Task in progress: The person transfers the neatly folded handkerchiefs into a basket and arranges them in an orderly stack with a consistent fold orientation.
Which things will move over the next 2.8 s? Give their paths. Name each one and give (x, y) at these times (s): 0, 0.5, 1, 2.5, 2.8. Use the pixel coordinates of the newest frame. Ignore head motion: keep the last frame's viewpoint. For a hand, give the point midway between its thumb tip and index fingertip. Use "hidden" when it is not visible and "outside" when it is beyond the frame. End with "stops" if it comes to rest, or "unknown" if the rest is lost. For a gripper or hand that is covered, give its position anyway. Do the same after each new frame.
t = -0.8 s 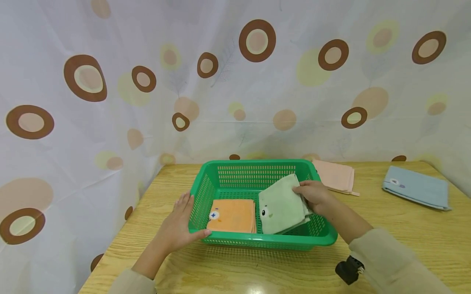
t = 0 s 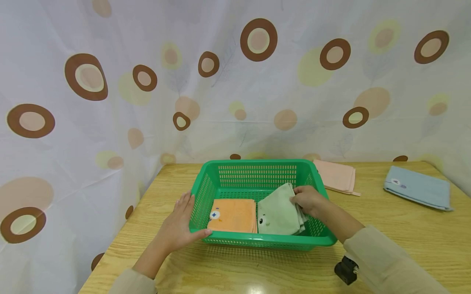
right hand: (293, 195) (298, 196) (302, 189) (338, 165) (350, 167)

